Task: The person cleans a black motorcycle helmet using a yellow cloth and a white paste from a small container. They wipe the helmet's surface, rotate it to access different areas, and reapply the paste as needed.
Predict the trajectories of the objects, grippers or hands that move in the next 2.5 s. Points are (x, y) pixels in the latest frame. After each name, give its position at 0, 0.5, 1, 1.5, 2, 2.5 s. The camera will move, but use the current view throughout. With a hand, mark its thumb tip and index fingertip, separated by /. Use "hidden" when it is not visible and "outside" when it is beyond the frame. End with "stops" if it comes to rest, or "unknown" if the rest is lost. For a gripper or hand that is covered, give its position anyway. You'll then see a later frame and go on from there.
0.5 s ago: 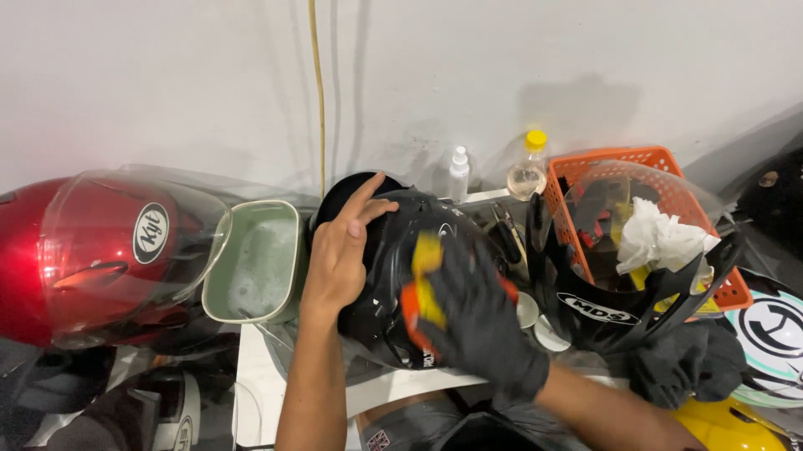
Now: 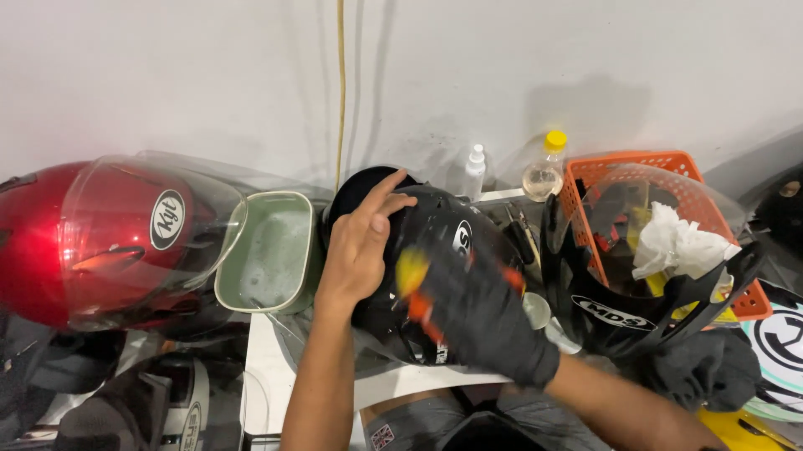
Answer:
yellow and orange cloth: (427, 288) (428, 264) (411, 279) (424, 261) (428, 256) (466, 245)
left hand: (373, 217)/(401, 174) (358, 227)/(397, 171) (350, 239)/(392, 165) (356, 242)/(392, 168) (360, 245)/(391, 169) (361, 253)/(395, 170)
right hand: (416, 321)/(406, 291) (420, 289)/(403, 251) (396, 323)/(383, 305) (416, 282)/(402, 267) (425, 282)/(403, 262) (446, 235)/(448, 195)

